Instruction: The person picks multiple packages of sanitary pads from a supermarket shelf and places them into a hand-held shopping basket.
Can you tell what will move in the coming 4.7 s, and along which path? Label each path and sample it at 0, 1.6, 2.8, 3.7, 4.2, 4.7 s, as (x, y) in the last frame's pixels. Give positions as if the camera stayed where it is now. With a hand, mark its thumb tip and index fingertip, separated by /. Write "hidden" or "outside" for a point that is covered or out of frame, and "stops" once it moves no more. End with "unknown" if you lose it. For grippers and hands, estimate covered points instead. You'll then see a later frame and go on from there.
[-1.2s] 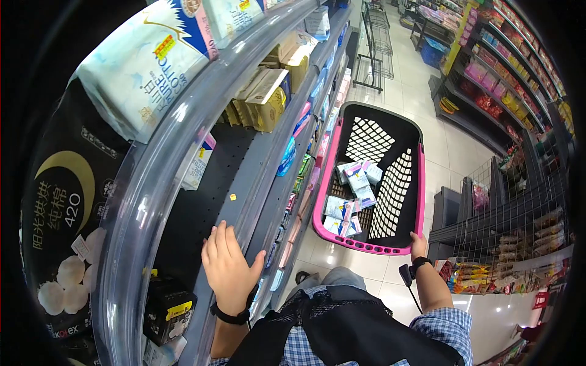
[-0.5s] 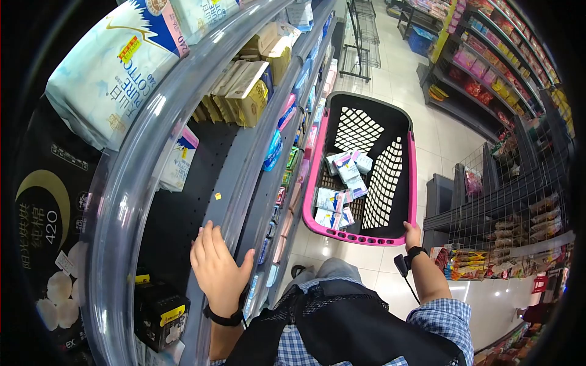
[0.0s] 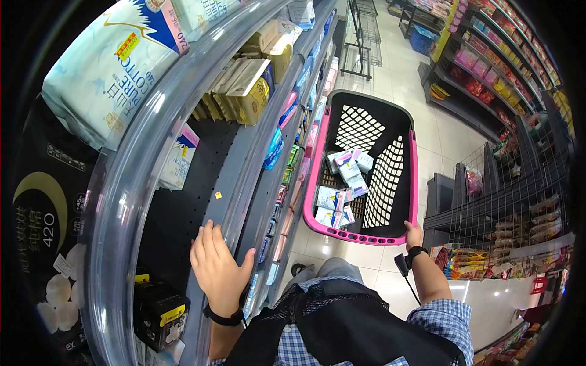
right hand: (405, 221)/(406, 219) (405, 221)/(405, 219) (405, 222)/(405, 221) (398, 201)/(405, 183) (348, 202)/(353, 204) (346, 189)/(349, 197)

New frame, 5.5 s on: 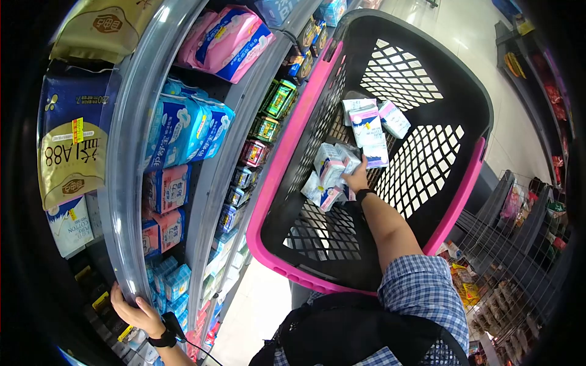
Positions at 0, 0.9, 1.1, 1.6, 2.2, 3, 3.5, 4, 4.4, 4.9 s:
pale blue cotton pad pack with pink edge: (328, 163) (328, 161) (329, 159) (341, 171) (280, 297) outside (85, 277) (74, 255) (73, 337) (73, 337)
pale blue cotton pad pack with pink edge: (348, 159) (352, 160) (352, 157) (366, 172) (331, 216) (197, 315) (268, 272) (309, 260) (267, 294) (113, 344)
left hand: (136, 296)/(116, 286) (136, 297)/(117, 286) (137, 297)/(117, 286) (139, 295)/(119, 289) (153, 340)/(119, 324) outside/(95, 355) (93, 284)/(66, 270) (76, 249)/(52, 238) (98, 308)/(67, 289) (126, 357)/(88, 343)
right hand: (340, 177)/(356, 156) (328, 177)/(348, 170) (324, 168)/(350, 159) (341, 169)/(360, 171) (337, 293)/(343, 238) (241, 349)/(221, 341) (294, 310)/(282, 305) (323, 297)/(315, 295) (293, 327)/(279, 326) (273, 333)/(254, 337)

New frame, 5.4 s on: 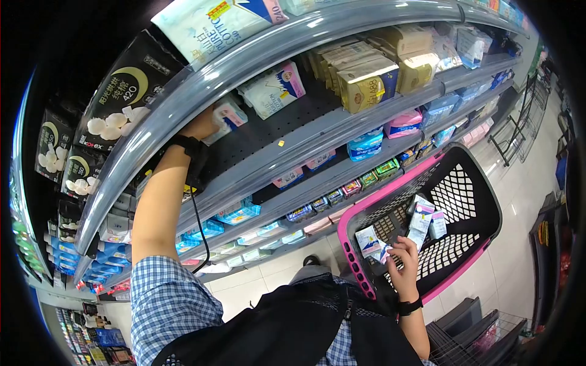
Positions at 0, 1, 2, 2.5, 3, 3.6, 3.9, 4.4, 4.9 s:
pair of pale blue cotton pad packs: (372, 244) (372, 244) (374, 248) (375, 249) (375, 256) (374, 257) (374, 257) (383, 248) (412, 204)
left hand: (215, 124)/(216, 92) (279, 164)/(278, 141) (277, 164)/(267, 144) (273, 165)/(260, 143) (269, 165)/(256, 144) (266, 166)/(252, 143) (274, 166)/(259, 145) (281, 167)/(273, 146) (277, 168)/(271, 140)
right hand: (389, 259)/(390, 253) (392, 236)/(396, 233) (379, 251)/(386, 246) (378, 254)/(382, 243) (373, 259)/(380, 253) (376, 258)/(377, 257) (375, 261)/(379, 256) (383, 253)/(385, 244) (413, 239)/(416, 208)

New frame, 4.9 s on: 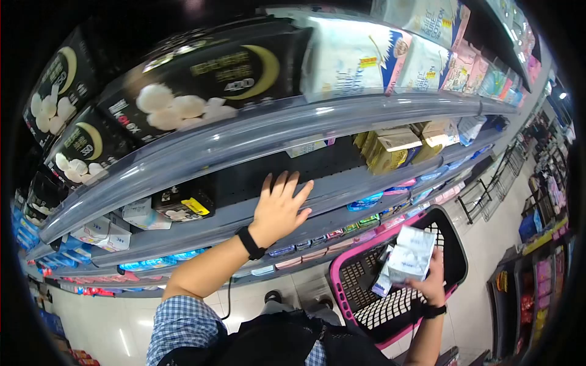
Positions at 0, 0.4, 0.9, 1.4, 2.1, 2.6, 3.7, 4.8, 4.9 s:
pair of pale blue cotton pad packs: (411, 254) (312, 196) (247, 188) (252, 186) (247, 179) (251, 173) stops
white pad pack with pink and blue top: (392, 265) (392, 265) (392, 265) (392, 265) (392, 265) (392, 265) (395, 260) (361, 179) (342, 165)
left hand: (307, 211)/(311, 183) (223, 263)/(223, 242) (169, 246)/(157, 232) (175, 245)/(162, 230) (174, 243)/(163, 229) (166, 244)/(161, 235) (326, 212)/(317, 191) (308, 224)/(310, 197) (308, 227)/(309, 203)
right hand: (409, 281)/(414, 258) (330, 228)/(323, 200) (256, 192)/(235, 165) (255, 188)/(251, 163) (270, 195)/(258, 167) (415, 271)/(422, 264) (384, 266)/(405, 268) (370, 193)/(381, 177) (348, 167)/(366, 159)

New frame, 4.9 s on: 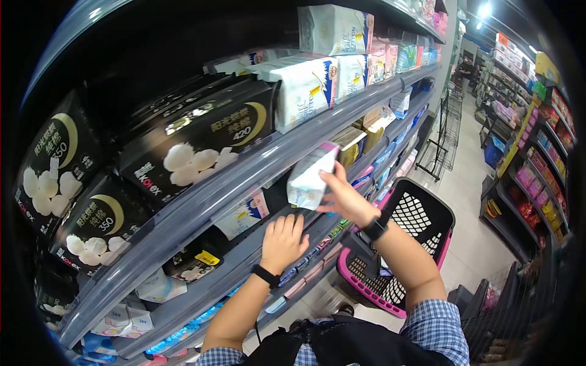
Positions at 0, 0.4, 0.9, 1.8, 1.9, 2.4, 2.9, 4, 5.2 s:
white pad pack with pink and blue top: (312, 177) (285, 188) (292, 177) stops
white pad pack with purple edge: (387, 266) (387, 266) (387, 266) (387, 266) (387, 263) (384, 265) (375, 260) (245, 220) (232, 191)
left hand: (307, 236)/(300, 217) (304, 237)/(299, 222) (303, 237)/(300, 221) (300, 222)/(290, 206) (316, 218)/(301, 207) (299, 224)/(283, 214) (298, 227)/(291, 210) (219, 240)/(215, 220) (231, 211)/(212, 186)
right hand: (321, 173)/(328, 164) (290, 193)/(302, 166) (330, 219)/(332, 210) (379, 275)/(382, 275) (383, 270)/(392, 265) (380, 267)/(395, 259) (376, 256)/(382, 261) (329, 290)/(322, 265) (373, 271)/(367, 258)

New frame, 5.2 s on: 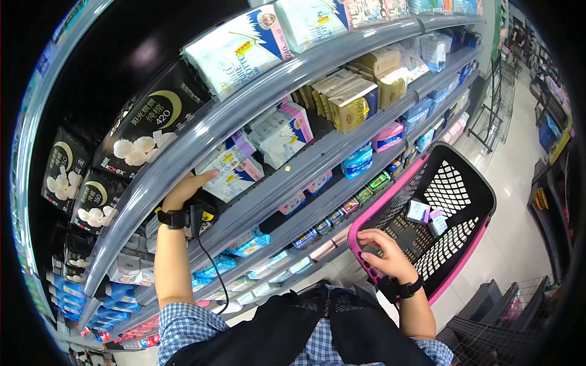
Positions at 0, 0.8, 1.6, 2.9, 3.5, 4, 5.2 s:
white pad pack with pink and blue top: (418, 212) (418, 212) (418, 212) (418, 212) (414, 212) (400, 238) (283, 158)
left hand: (215, 176)/(203, 153) (194, 162)/(181, 148) (194, 172)/(177, 148) (298, 190)/(285, 169) (297, 194)/(277, 173) (298, 194)/(280, 175) (267, 229)/(266, 207)
right hand: (364, 256)/(360, 238) (374, 240)/(369, 224) (360, 242)/(356, 227) (415, 232)/(419, 230) (419, 209)/(419, 199) (399, 236)/(413, 233) (292, 161)/(278, 140)

